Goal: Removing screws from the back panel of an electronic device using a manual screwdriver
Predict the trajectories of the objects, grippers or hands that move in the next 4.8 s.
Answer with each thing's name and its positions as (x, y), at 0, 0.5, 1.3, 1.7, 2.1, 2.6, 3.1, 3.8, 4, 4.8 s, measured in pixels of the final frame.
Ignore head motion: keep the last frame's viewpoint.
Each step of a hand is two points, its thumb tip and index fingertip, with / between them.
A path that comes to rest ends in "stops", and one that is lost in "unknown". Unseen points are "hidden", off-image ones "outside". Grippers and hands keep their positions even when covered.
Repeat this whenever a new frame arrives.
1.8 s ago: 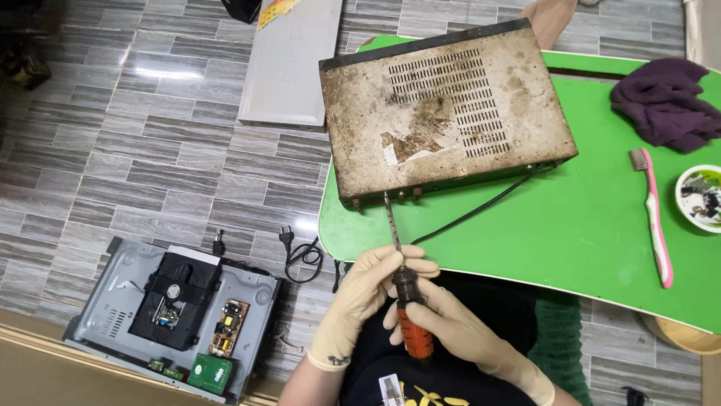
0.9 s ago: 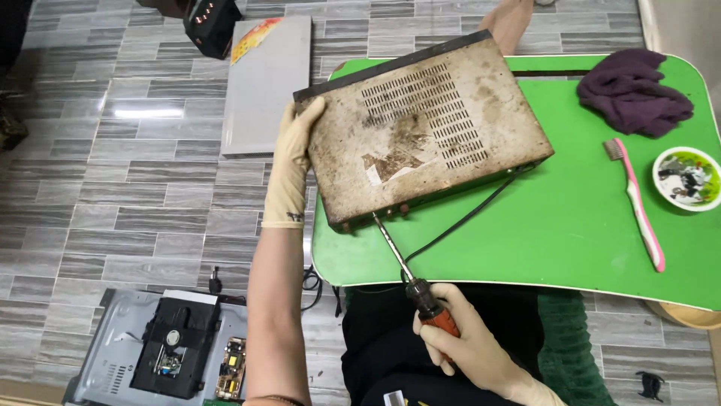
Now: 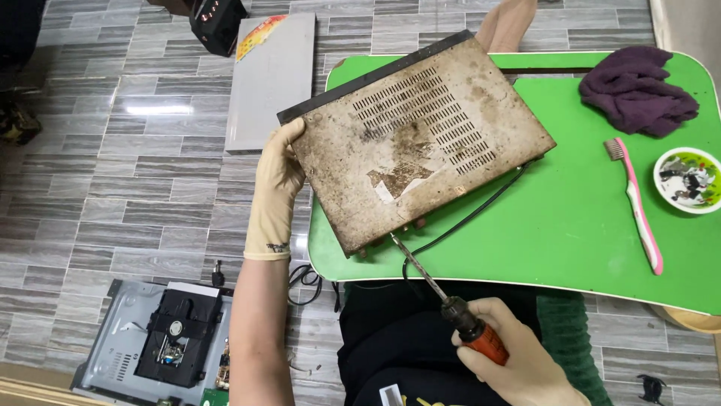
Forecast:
dirty beige electronic device with vents: (415, 142) (414, 147) (424, 134) (424, 141) (430, 134) stops
screwdriver with orange and black handle: (453, 308) (479, 318) (484, 298) (483, 300) (489, 298) (487, 299) (491, 296) (487, 298) (497, 292) (490, 293)
left hand: (297, 124)/(303, 124) (295, 155)/(300, 157) (309, 141)/(309, 138) (333, 145)/(292, 117) (431, 200)/(427, 159) stops
right hand: (465, 358)/(462, 317) (494, 367)/(491, 323) (494, 343)/(499, 297) (501, 350)/(512, 297) (512, 342)/(519, 307) (506, 341)/(513, 305) (510, 340)/(517, 306) (501, 349)/(507, 297) (518, 329)/(533, 297) (521, 322)/(511, 302)

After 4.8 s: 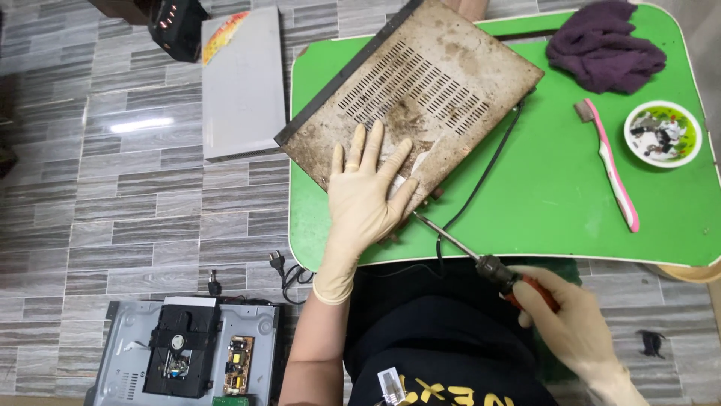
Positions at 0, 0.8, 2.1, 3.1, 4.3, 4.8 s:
screwdriver with orange and black handle: (488, 266) (497, 264) (497, 258) (471, 279) (482, 270) (481, 274)
left hand: (417, 182)/(407, 140) (415, 182)/(404, 143) (414, 182)/(400, 143) (411, 184)/(401, 147) (412, 218)/(399, 188) (412, 219)/(398, 189)
right hand: (521, 293)/(510, 274) (521, 311)/(541, 271) (516, 301)/(534, 267) (486, 319)/(482, 293) (505, 311)/(498, 277) (501, 319)/(510, 285)

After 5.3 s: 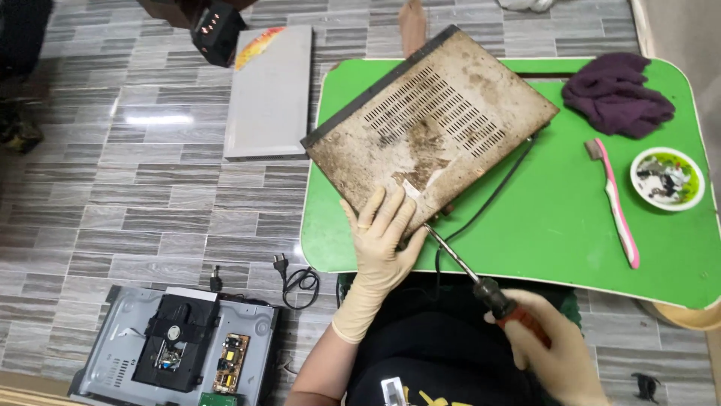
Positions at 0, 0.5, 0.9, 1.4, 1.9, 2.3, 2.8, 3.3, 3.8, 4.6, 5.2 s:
screwdriver with orange and black handle: (484, 289) (482, 294) (482, 291) (484, 289) (476, 293) (478, 294) (480, 292) (477, 291) (482, 299) (470, 295) (474, 297)
right hand: (512, 330)/(502, 299) (508, 340)/(501, 309) (501, 337)/(502, 301) (499, 336)/(509, 305) (510, 310)/(477, 313) (492, 349)/(506, 304) (495, 345)/(502, 301) (511, 304)/(474, 309) (488, 338)/(490, 311) (474, 332)/(479, 308) (479, 334)/(487, 305)

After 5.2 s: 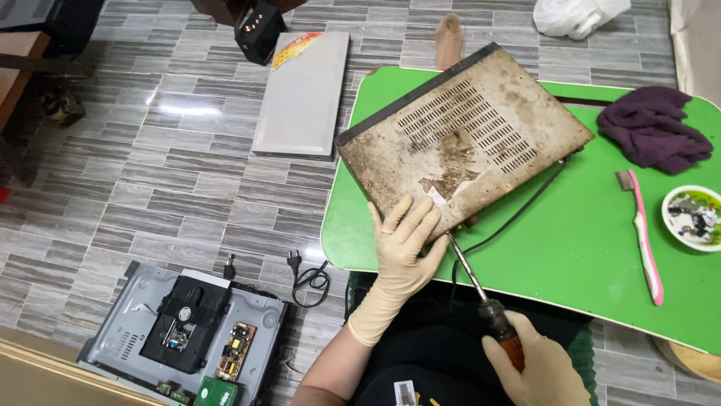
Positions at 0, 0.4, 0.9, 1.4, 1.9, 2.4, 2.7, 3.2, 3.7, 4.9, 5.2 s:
screwdriver with orange and black handle: (490, 310) (501, 305) (550, 316) (489, 318) (481, 314) (479, 313) (483, 314) (496, 306) (521, 324) (587, 281) (576, 223)
left hand: (445, 237)/(441, 211) (446, 235)/(443, 208) (445, 239)/(436, 213) (443, 235)/(437, 211) (440, 235)/(437, 212) (439, 236)/(436, 213) (440, 236)/(438, 214) (452, 249)/(443, 215) (399, 254)/(377, 210) (408, 256)/(388, 213) (405, 249)/(384, 212)
right hand: (492, 348)/(503, 320) (532, 317)/(497, 329) (556, 376)/(553, 326) (508, 359)/(495, 337) (499, 354)/(486, 331) (497, 353)/(484, 329) (503, 348)/(482, 332) (532, 323)/(494, 338) (538, 375)/(516, 339) (574, 317)/(610, 296) (569, 255)/(600, 237)

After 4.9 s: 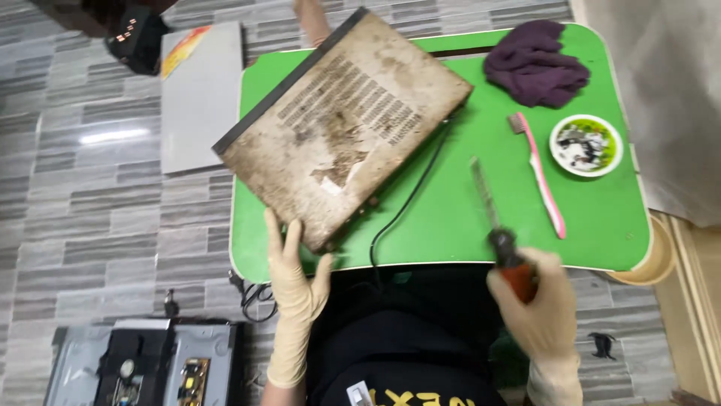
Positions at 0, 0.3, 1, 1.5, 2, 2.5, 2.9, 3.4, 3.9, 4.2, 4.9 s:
screwdriver with orange and black handle: (501, 240) (484, 185) (484, 182) (484, 182) (484, 182) (484, 182) (484, 182) (484, 182) (524, 272) (497, 288) (498, 288)
small metal screw: hidden hidden hidden hidden hidden (490, 229) (456, 231) (437, 231) (408, 223) (405, 231) (410, 234)
left hand: (332, 257)/(295, 222) (323, 253)/(288, 223) (356, 274)/(324, 248) (389, 282)/(363, 248) (395, 277)/(378, 240) (444, 237)/(456, 223) (446, 232)/(457, 227) (428, 232)/(435, 231) (397, 226)/(405, 221) (396, 232)/(402, 226) (401, 236)/(407, 230)
right hand: (494, 278)/(521, 251) (481, 218)/(506, 194) (583, 149)/(591, 149) (568, 156)/(588, 166) (577, 159)/(585, 142) (479, 235)/(492, 226) (447, 242)/(461, 232) (476, 230)/(507, 188) (542, 319)/(557, 273) (518, 330)/(526, 295) (519, 330)/(526, 294)

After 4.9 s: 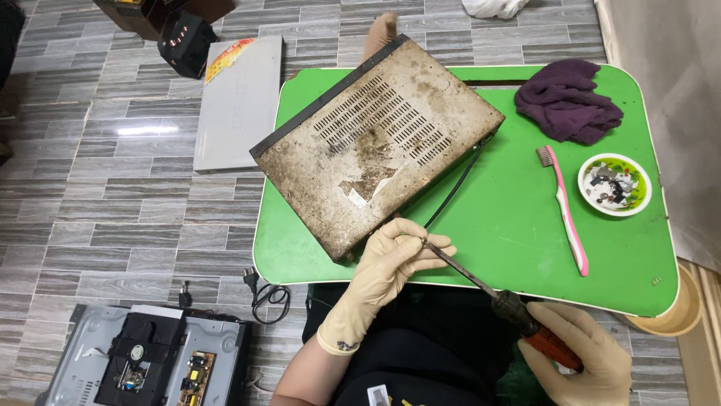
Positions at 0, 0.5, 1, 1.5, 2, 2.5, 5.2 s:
screwdriver with orange and black handle: (507, 304) (521, 318) (483, 319) (424, 320) (408, 312) (406, 313) (452, 292)
small metal screw: (425, 240) (432, 260) (404, 263) (367, 265) (354, 251) (352, 252) hidden
left hand: (416, 241)/(422, 237) (425, 259)/(431, 259) (396, 268)/(406, 239) (316, 243)/(312, 223) (332, 226)/(335, 208) (331, 227)/(334, 207) (304, 240)/(307, 225)
right hand: (525, 349)/(535, 313) (546, 363)/(541, 316) (501, 359)/(490, 319) (443, 352)/(432, 325) (428, 343)/(412, 321) (428, 344)/(410, 322) (467, 332)/(467, 304)

